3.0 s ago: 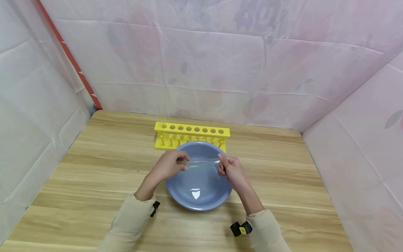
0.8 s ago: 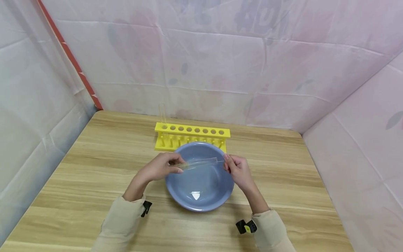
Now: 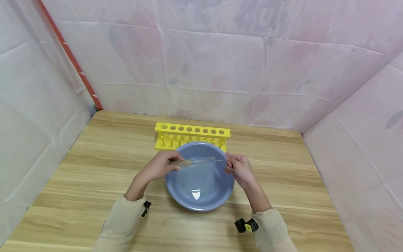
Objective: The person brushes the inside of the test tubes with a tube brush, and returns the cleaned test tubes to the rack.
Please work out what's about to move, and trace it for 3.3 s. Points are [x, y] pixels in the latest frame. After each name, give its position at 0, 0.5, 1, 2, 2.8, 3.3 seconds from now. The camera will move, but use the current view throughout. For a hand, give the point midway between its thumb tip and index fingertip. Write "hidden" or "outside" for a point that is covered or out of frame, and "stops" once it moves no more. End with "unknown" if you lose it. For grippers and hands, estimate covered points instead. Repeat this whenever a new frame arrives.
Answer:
clear glass test tube: [192, 163] [189, 163] [188, 163] [184, 162] [178, 163] [175, 163]
wire tube brush with tan bristles: [201, 162] [203, 162] [202, 162] [207, 160] [216, 159] [219, 158]
left hand: [187, 168] [184, 170] [182, 168] [179, 168] [175, 168] [173, 170]
right hand: [236, 162] [236, 162] [239, 161] [247, 159] [255, 157] [260, 159]

